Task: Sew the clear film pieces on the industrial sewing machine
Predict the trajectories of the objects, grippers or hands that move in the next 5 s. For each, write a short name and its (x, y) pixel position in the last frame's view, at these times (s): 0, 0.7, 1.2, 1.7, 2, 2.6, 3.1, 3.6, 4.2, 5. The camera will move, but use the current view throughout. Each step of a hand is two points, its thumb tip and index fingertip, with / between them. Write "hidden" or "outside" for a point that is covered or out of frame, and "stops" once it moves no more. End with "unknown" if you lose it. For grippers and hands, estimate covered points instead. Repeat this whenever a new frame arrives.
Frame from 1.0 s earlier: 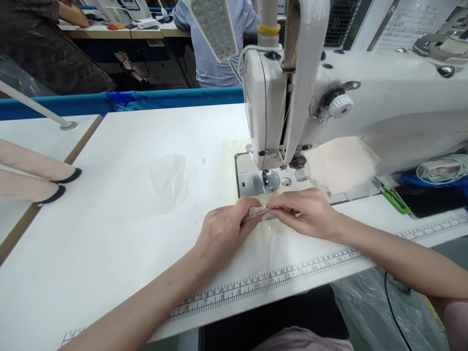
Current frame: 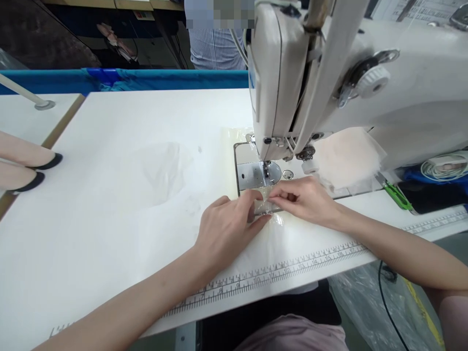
clear film piece: (268, 213) (272, 204) (272, 196) (273, 195) (273, 192) (274, 190) (275, 198) (275, 185) (272, 198) (269, 185)
left hand: (265, 211)/(259, 201) (267, 209)/(273, 196) (269, 205)/(272, 186) (269, 201)/(273, 183) (269, 201)/(273, 183) (267, 199)/(271, 184) (259, 216)/(259, 218) (271, 194)/(261, 206) (266, 219)/(278, 207) (263, 196)/(274, 185)
right hand: (273, 199)/(270, 203) (293, 175)/(294, 173) (287, 186)/(277, 177) (286, 184)/(279, 177) (287, 182)/(279, 175) (288, 184)/(279, 181) (291, 207)/(292, 210) (286, 184)/(279, 183) (285, 205)/(283, 210) (282, 184)/(276, 186)

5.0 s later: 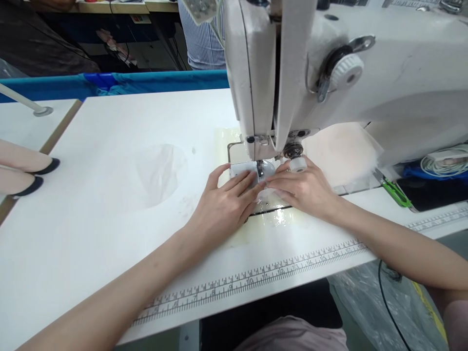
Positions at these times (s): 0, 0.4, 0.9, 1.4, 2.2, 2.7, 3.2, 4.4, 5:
left hand: (256, 197)/(267, 185) (254, 208)/(268, 196) (254, 210)/(266, 198) (255, 200)/(264, 188) (255, 195)/(262, 180) (255, 193)/(261, 178) (249, 193)/(253, 183) (260, 204)/(267, 186) (265, 206)/(267, 185)
right hand: (275, 184)/(270, 186) (276, 193)/(270, 197) (276, 194)/(272, 198) (275, 186)/(268, 189) (276, 182)/(269, 183) (277, 180)/(268, 180) (281, 184)/(264, 185) (274, 189)/(271, 184) (272, 189)/(269, 179)

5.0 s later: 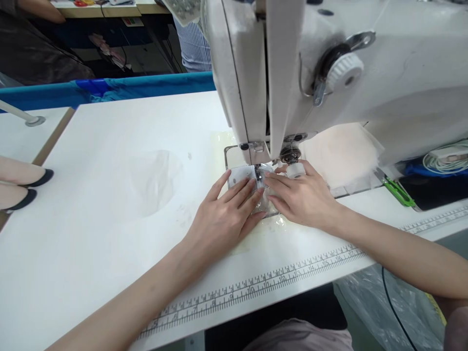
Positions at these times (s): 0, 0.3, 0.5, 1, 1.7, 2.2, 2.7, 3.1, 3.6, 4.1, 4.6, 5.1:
clear film piece: (261, 182) (260, 182) (260, 183) (258, 189) (259, 186) (258, 185) (259, 185) (259, 182) (257, 180) (255, 188) (261, 211) (259, 213)
left hand: (265, 212)/(266, 190) (266, 212)/(265, 188) (270, 230)/(264, 194) (254, 218)/(262, 201) (253, 211)/(261, 195) (252, 209)/(261, 193) (259, 213)/(259, 193) (259, 208)/(258, 185) (259, 201)/(256, 176) (266, 220)/(256, 202) (251, 206)/(244, 193) (246, 208)/(240, 205)
right hand: (271, 193)/(268, 183) (272, 193)/(267, 183) (272, 202)/(267, 197) (272, 207)/(270, 209) (273, 201)/(268, 202) (273, 198)/(266, 197) (271, 196)/(266, 193) (268, 195)/(264, 184) (268, 194)/(263, 180) (275, 196)/(257, 190) (284, 212)/(279, 232) (270, 228)/(278, 224)

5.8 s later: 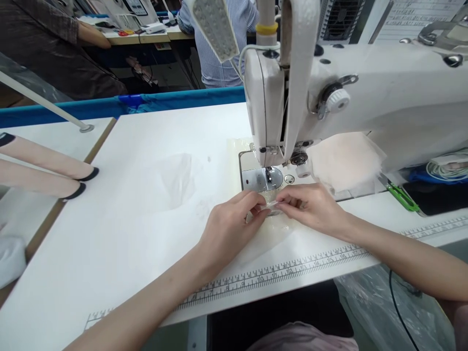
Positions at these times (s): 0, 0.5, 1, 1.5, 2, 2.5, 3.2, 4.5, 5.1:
clear film piece: (271, 214) (271, 212) (269, 218) (270, 221) (271, 231) (276, 213) (276, 199) (274, 189) (276, 192)
left hand: (264, 208)/(263, 210) (264, 207)/(269, 204) (262, 208)/(266, 210) (263, 210)/(263, 214) (268, 213)/(270, 216) (268, 209)/(268, 205) (268, 205)/(274, 193) stops
right hand: (278, 207)/(276, 209) (280, 205)/(275, 201) (282, 209)/(276, 209) (282, 209)/(275, 209) (289, 222)/(287, 227) (279, 197)/(280, 203) (279, 191)/(280, 183) (281, 185)/(284, 181) (284, 194)/(280, 197)

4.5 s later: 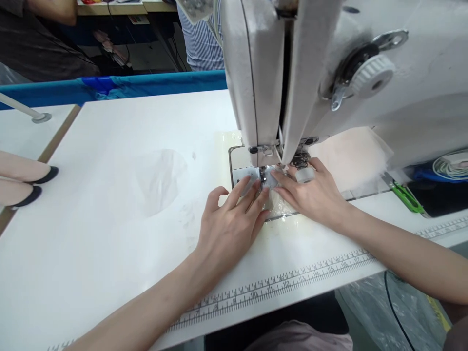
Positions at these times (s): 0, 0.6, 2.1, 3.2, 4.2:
left hand: (263, 208)/(272, 191) (265, 209)/(273, 194) (267, 205)/(270, 186) (267, 205)/(265, 187) (263, 208)/(266, 182)
right hand: (278, 186)/(282, 181) (281, 198)/(277, 200) (279, 190)/(273, 192) (273, 197)/(271, 184) (301, 175)/(289, 181)

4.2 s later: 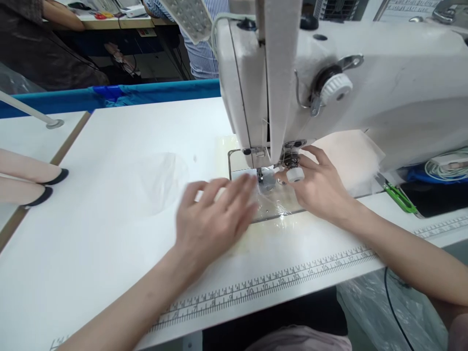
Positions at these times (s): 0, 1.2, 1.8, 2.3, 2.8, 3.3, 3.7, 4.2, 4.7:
left hand: (259, 207)/(261, 182) (266, 211)/(264, 188) (267, 212)/(265, 187) (256, 203)/(260, 201) (269, 186)/(261, 181) (263, 184)/(261, 185) (259, 211)/(270, 200) (257, 212)/(271, 200) (258, 207)/(269, 193)
right hand: (295, 177)/(284, 182) (286, 190)/(268, 183) (283, 191)/(268, 184) (275, 187)/(267, 192) (268, 179)/(269, 179) (266, 181)/(268, 181) (270, 207)/(267, 201) (269, 210)/(267, 201) (270, 206)/(267, 197)

